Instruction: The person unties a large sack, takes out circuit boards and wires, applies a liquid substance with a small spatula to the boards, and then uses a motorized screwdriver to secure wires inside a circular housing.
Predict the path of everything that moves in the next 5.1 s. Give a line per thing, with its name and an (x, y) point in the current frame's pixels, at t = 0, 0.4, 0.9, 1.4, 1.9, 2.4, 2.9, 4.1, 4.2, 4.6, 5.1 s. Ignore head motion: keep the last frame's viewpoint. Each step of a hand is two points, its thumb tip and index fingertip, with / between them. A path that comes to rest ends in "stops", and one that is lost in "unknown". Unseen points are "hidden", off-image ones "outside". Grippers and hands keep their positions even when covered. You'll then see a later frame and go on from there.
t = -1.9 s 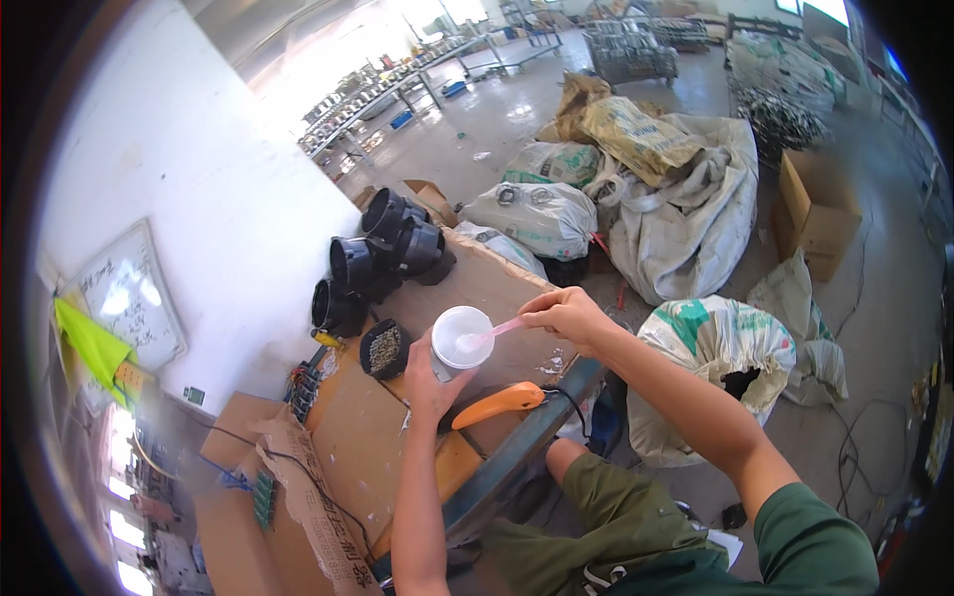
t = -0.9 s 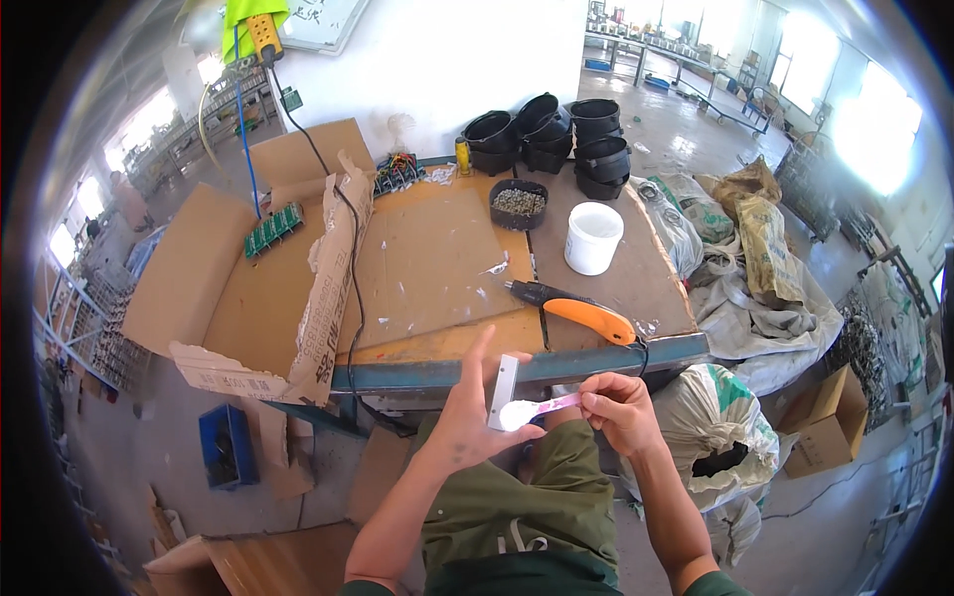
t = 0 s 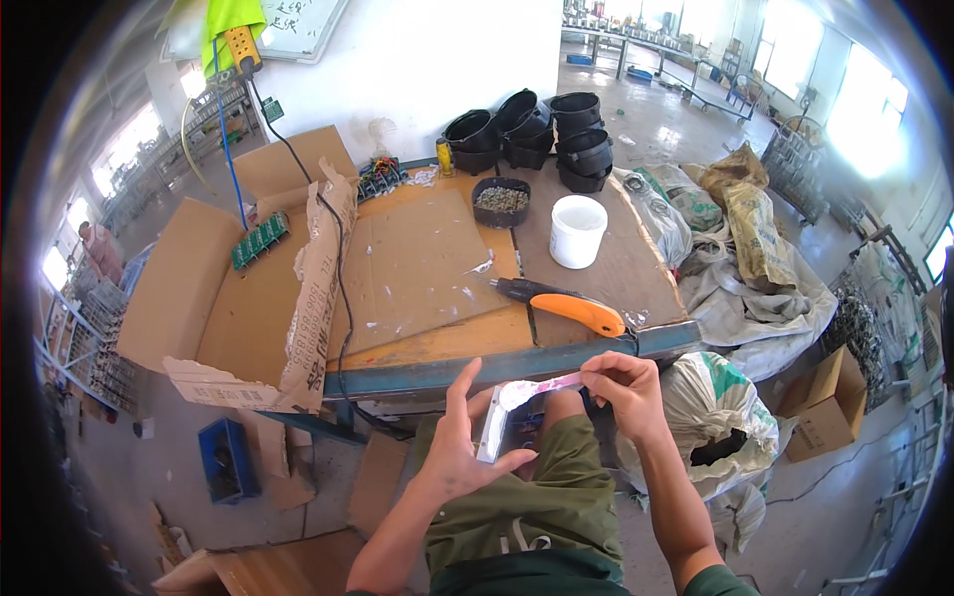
small pink plastic spatula: (546, 386) (548, 386) (536, 412) (544, 416) (545, 390) (536, 424) (549, 383) (612, 321) (637, 264) (593, 213) (593, 216)
green circuit board with metal heat sink and wires: (493, 425) (491, 423) (486, 411) (489, 408) (497, 413) (486, 404) (494, 410) (490, 418) (484, 422) (525, 470) (503, 473)
left hand: (534, 456)/(477, 363) (533, 456)/(478, 364) (537, 450)/(459, 358) (543, 448)/(464, 356) (547, 451)/(473, 357) (535, 443)/(457, 353) (542, 452)/(468, 353) (537, 462)/(471, 360) (533, 463)/(471, 369) (559, 497)/(518, 423) (538, 503)/(498, 434)
right hand: (588, 377)/(585, 371) (591, 380)/(588, 376) (581, 418)/(577, 413) (586, 420)/(583, 414) (589, 389)/(587, 383) (578, 421)/(574, 417) (588, 382)/(585, 378) (657, 332)/(653, 328) (674, 283)/(667, 282) (623, 200)/(624, 198) (670, 274)/(676, 265)

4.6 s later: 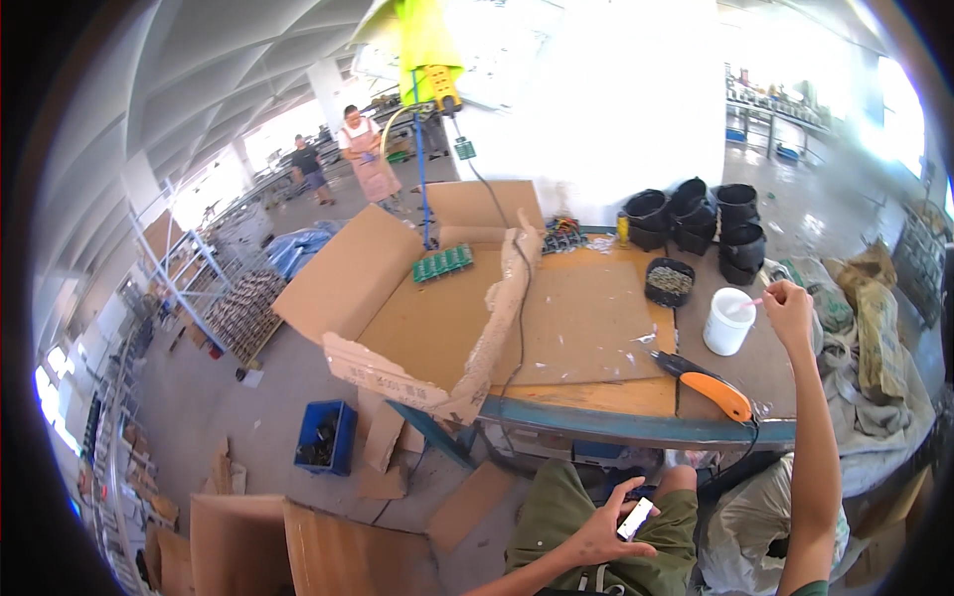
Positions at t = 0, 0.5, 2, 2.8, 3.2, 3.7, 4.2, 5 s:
green circuit board with metal heat sink and wires: (635, 519) (615, 516) (611, 514) (571, 494) (533, 527) (558, 499) (555, 489) (571, 457)
round black plastic housing: hidden hidden hidden (697, 432) (630, 377) (624, 388) (629, 394) (622, 378)
left hand: (654, 549)/(642, 478) (635, 550)/(623, 483) (632, 534)/(612, 483) (603, 517)/(568, 460) (573, 541)/(517, 487) (593, 517)/(550, 455) (582, 507)/(549, 452) (606, 499)/(566, 408)
right hand: (771, 296)/(772, 294) (798, 369)/(804, 361) (806, 539)/(812, 543) (721, 463)/(731, 440) (640, 408)/(635, 399) (659, 413)/(652, 405) (648, 381)/(667, 371) (637, 384)/(627, 380)

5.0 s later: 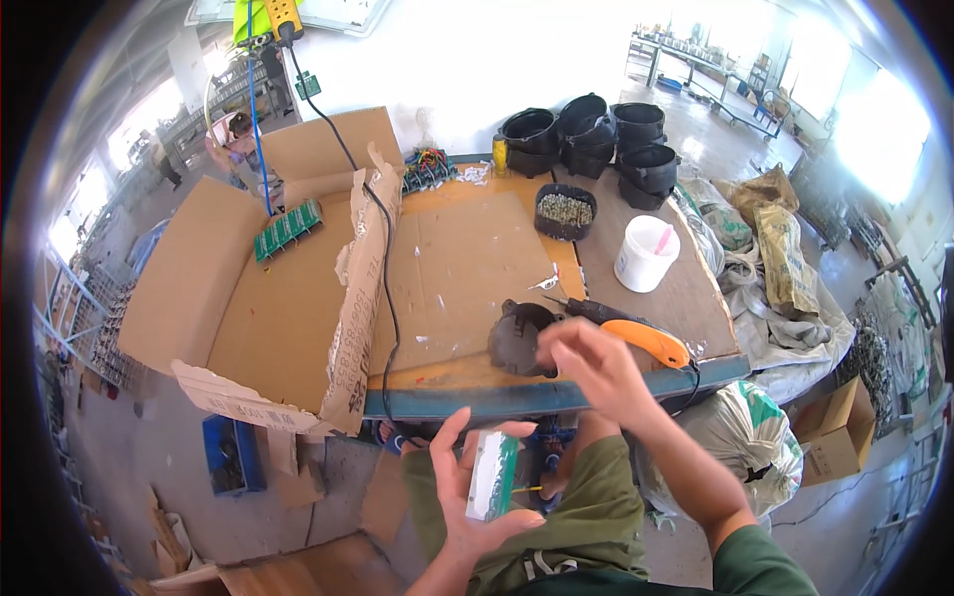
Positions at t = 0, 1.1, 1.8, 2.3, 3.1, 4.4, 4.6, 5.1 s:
green circuit board with metal heat sink and wires: (492, 475) (594, 365) (551, 330) (540, 318) (530, 331) hidden hidden (538, 334)
orange and black electric screwdriver: (635, 332) (635, 332) (635, 332) (635, 332) (635, 332) (676, 350) (676, 350) (647, 344)
left hand: (552, 521)/(466, 408) (521, 428)/(466, 317) (553, 372)/(486, 312) (551, 361)/(483, 313) (554, 359)/(482, 314) (551, 221)/(549, 211) (547, 212)/(549, 207) (569, 185)/(560, 174)
right hand: (551, 355)/(537, 349) (645, 346)/(645, 346) (578, 340)/(587, 333) (564, 337)/(566, 321) (543, 336)/(542, 314) (616, 331)/(627, 345) (601, 332)/(596, 342) (631, 332)/(614, 350)

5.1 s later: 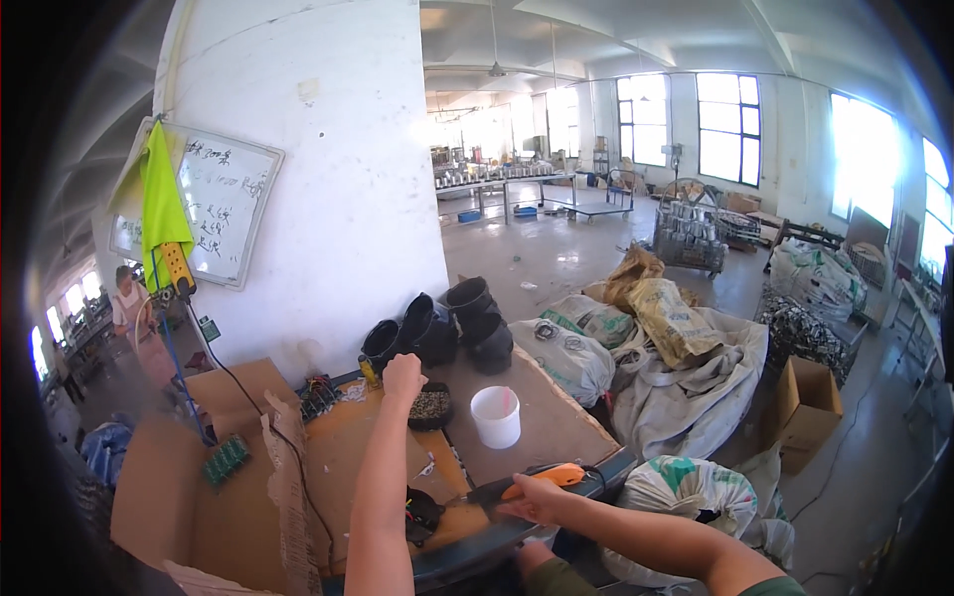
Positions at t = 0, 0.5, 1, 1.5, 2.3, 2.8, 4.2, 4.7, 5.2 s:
orange and black electric screwdriver: (529, 483) (532, 478) (556, 528) (542, 573) (545, 573) (537, 584) (469, 498) (462, 500) (461, 501)
left hand: (423, 381)/(413, 375) (413, 365)/(413, 366) (378, 572)/(381, 572) outside outside outside (450, 547)/(387, 504) (455, 547)/(416, 500) (454, 544)/(416, 504)
right hand: (514, 479)/(508, 496) (522, 465)/(518, 487) (570, 506)/(542, 507) (532, 558)/(529, 511) (542, 555)/(533, 533) (538, 564)/(528, 545) (448, 508)/(461, 477) (437, 508)/(449, 477) (438, 510)/(446, 480)

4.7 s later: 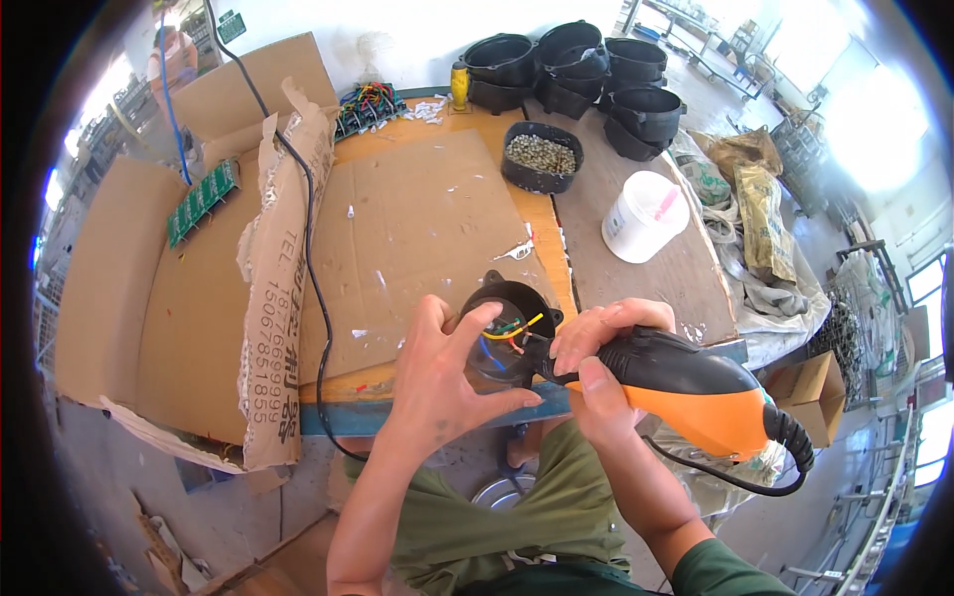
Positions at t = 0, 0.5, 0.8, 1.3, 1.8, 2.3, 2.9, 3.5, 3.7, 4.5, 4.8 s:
orange and black electric screwdriver: (671, 387) (661, 383) (654, 373) (632, 370) (623, 354) (682, 375) (720, 530) (719, 565) (715, 560) (723, 507) (699, 461)
left hand: (524, 399)/(496, 306) (523, 392)/(492, 313) (522, 388)/(493, 310) (515, 375)/(491, 306) (515, 375)/(490, 303) (512, 370)/(453, 295) (474, 492)/(484, 472) (472, 516)/(496, 520) (468, 515)/(491, 520) (468, 417)/(422, 357) (513, 381)/(466, 262)
right hand: (574, 360)/(616, 306) (561, 356)/(604, 306) (551, 348)/(580, 312) (533, 336)/(560, 313) (531, 337)/(553, 296) (562, 376)/(604, 310) (688, 544)/(709, 483) (684, 579)/(707, 527) (675, 573)/(694, 526) (716, 506)/(740, 460) (665, 450)/(690, 400)

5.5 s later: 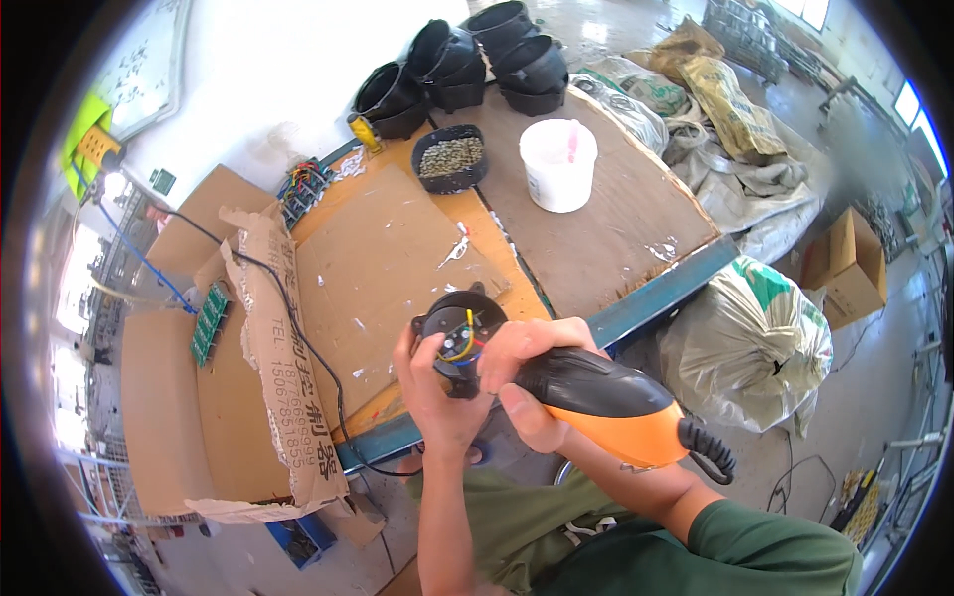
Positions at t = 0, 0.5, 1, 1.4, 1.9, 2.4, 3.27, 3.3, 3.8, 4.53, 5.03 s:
green circuit board with metal heat sink and wires: (459, 346) (450, 342) (454, 338) (456, 334) (459, 330) (459, 332) (454, 331) (453, 330) (427, 445) hidden hidden
round black plastic housing: (461, 337) (456, 335) (435, 332) (430, 332) (461, 330) (460, 332) (456, 332) (455, 332) (427, 446) hidden hidden
orange and black electric screwdriver: (593, 399) (576, 378) (532, 339) (521, 326) (623, 332) (597, 309) (563, 300) (555, 297) (703, 282) (563, 272) (581, 266)
left hand: (488, 363)/(439, 332) (486, 363)/(432, 330) (492, 357)/(409, 317) (491, 353)/(410, 313) (492, 355)/(408, 310) (491, 358)/(406, 312) (499, 347)/(406, 303) (500, 346)/(407, 302) (480, 454)/(361, 442) outside unknown
right hand: (494, 387)/(521, 346) (482, 369)/(498, 341) (456, 344)/(465, 311) (445, 340)/(457, 308) (515, 334)/(539, 285) (512, 313)/(534, 276) (487, 312)/(488, 279) (483, 312)/(483, 278) (730, 272)/(701, 219) (568, 234)/(531, 277) (587, 235)/(538, 271)

